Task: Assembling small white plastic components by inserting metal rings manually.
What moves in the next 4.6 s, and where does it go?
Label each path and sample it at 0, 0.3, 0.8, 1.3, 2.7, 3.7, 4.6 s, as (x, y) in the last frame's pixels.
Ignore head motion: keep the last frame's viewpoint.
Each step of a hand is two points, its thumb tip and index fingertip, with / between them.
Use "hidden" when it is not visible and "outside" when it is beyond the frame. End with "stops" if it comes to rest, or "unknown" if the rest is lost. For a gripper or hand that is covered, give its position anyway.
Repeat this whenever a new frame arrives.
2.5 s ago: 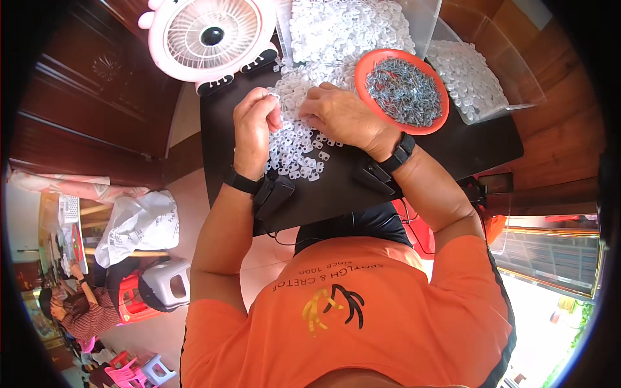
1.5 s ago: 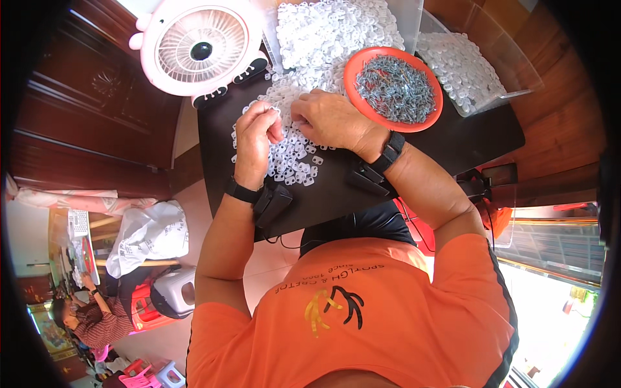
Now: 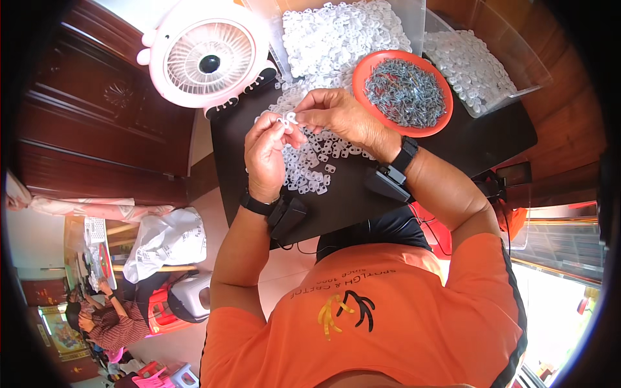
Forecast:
small white plastic piece: (283, 123) (287, 121) (290, 121) (291, 123) (282, 130) (279, 136) hidden
small white plastic piece: (291, 117) (296, 111) (294, 112) (292, 115) (276, 119) (273, 121) (294, 121)
left hand: (276, 123)/(287, 131) (282, 123)/(290, 133) (288, 125)/(294, 135) (288, 123)/(294, 134) (270, 118)/(274, 129) (267, 120)/(268, 132) (292, 123)/(293, 137)
right hand: (300, 118)/(297, 116) (302, 108)/(298, 106) (302, 111)/(297, 108) (301, 114)/(294, 110) (325, 131)/(324, 128) (316, 139)/(317, 138) (309, 113)/(303, 111)

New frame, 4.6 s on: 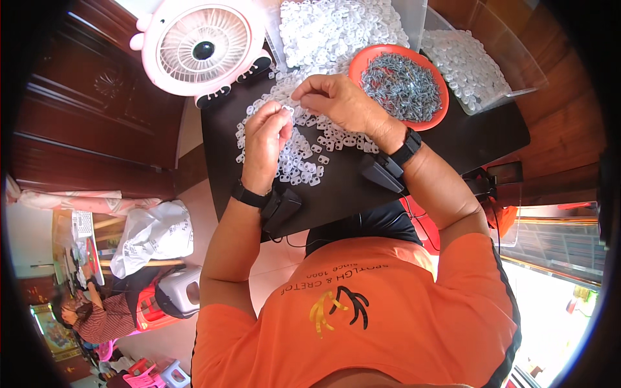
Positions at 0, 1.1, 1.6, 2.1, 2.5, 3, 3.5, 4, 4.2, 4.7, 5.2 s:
small white plastic piece: (288, 110) (294, 114) (295, 115) (297, 117) (298, 117) (297, 118) (299, 119) (297, 118) (300, 120) (283, 110) (272, 106)
left hand: (286, 111)/(287, 126) (291, 118)/(290, 129) (291, 119)/(291, 131) (295, 119)/(292, 132) (295, 120)/(293, 133) (295, 121)/(293, 134) (295, 119)/(297, 132) (295, 118)/(295, 131) (296, 119)/(296, 133) (283, 111)/(285, 125) (265, 104)/(271, 108)
right hand: (304, 102)/(297, 100) (303, 111)/(295, 107) (301, 113)/(294, 108) (302, 113)/(295, 108) (303, 114)/(296, 108) (303, 115)/(296, 110) (302, 114)/(294, 110) (301, 116)/(295, 112) (301, 118)/(296, 114) (304, 98)/(299, 93) (293, 128)/(288, 120)

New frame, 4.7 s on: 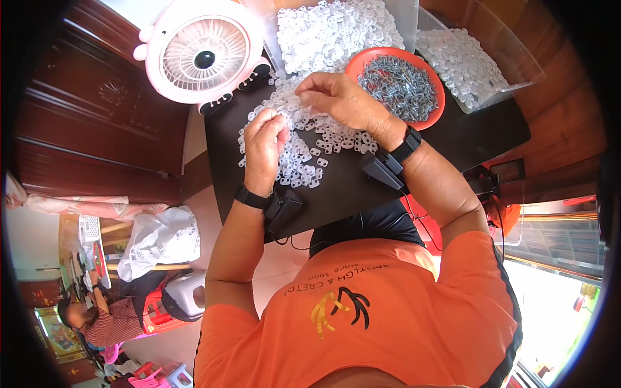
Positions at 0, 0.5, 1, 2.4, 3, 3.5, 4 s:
small white plastic piece: hidden (282, 130) (288, 118) (286, 103) (283, 110) (287, 112) (288, 117)
small white plastic piece: (282, 115) (271, 112) (261, 110) (285, 114) (284, 117) hidden hidden
left hand: (282, 117)/(284, 130) (266, 111)/(271, 114) (255, 113)/(261, 118) (284, 116)/(287, 124) (283, 116)/(287, 122) (280, 114)/(287, 117) (282, 114)/(292, 121)
right hand: (302, 104)/(298, 98) (292, 133)/(287, 125) (292, 115)/(287, 116) (295, 104)/(287, 99) (291, 115)/(283, 107) (291, 126)/(288, 109) (290, 129)/(282, 109)

